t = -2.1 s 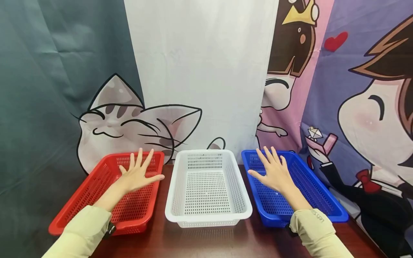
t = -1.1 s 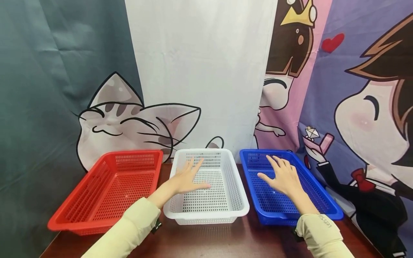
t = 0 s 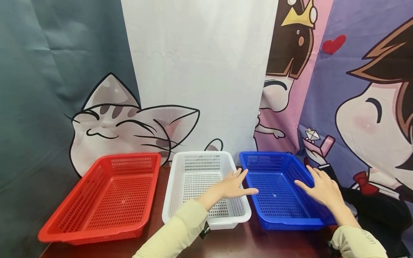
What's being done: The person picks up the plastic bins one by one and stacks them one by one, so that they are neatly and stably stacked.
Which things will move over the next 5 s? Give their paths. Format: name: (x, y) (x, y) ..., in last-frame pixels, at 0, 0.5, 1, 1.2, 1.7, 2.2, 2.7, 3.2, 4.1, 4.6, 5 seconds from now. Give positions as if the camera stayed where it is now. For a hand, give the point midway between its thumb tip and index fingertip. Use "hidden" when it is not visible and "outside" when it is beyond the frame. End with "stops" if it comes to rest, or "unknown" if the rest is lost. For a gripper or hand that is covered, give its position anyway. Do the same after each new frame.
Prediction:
blue plastic basket: (286, 190) (286, 190) (286, 190) (286, 190) (288, 190) (289, 189) (289, 182) (285, 176) (271, 166) (257, 165) (237, 167)
left hand: (252, 180) (263, 189) (258, 189) (259, 189) (259, 190) (257, 188) (256, 182) (251, 175) (235, 163) (218, 161) (198, 163)
right hand: (303, 175) (320, 184) (322, 191) (322, 194) (324, 195) (325, 193) (326, 185) (320, 177) (306, 165) (290, 162) (271, 164)

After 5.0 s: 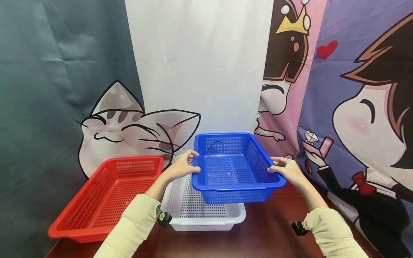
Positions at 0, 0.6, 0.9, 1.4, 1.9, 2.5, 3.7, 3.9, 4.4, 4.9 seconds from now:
blue plastic basket: (235, 167) (212, 171) (205, 175) (206, 179) (208, 183) (208, 184) (215, 185) stops
white plastic basket: (201, 205) (201, 205) (201, 205) (201, 205) (201, 205) (201, 205) (208, 218) (208, 219) (208, 211) (208, 211)
left hand: (198, 164) (176, 168) (172, 172) (173, 181) (175, 186) (175, 186) (182, 185) (183, 186) (186, 185) (167, 172)
right hand: (269, 164) (246, 165) (241, 169) (241, 176) (242, 181) (241, 185) (249, 188) (250, 188) (251, 187) (252, 177)

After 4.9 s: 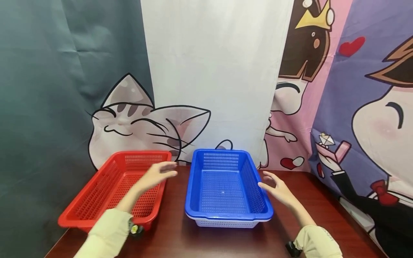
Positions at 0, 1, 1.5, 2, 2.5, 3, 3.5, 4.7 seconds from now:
red plastic basket: (123, 189) (123, 189) (125, 190) (125, 191) (125, 191) (126, 191) (128, 188) (176, 163)
left hand: (175, 170) (88, 184) (89, 192) unknown
right hand: (262, 179) (216, 156) (199, 157) (177, 157) (166, 165) (161, 176) (166, 175) (214, 146)

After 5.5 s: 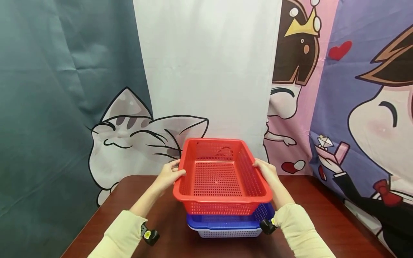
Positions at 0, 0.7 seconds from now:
red plastic basket: (220, 175) (227, 183)
left hand: (182, 167) (192, 174)
right hand: (253, 164) (260, 170)

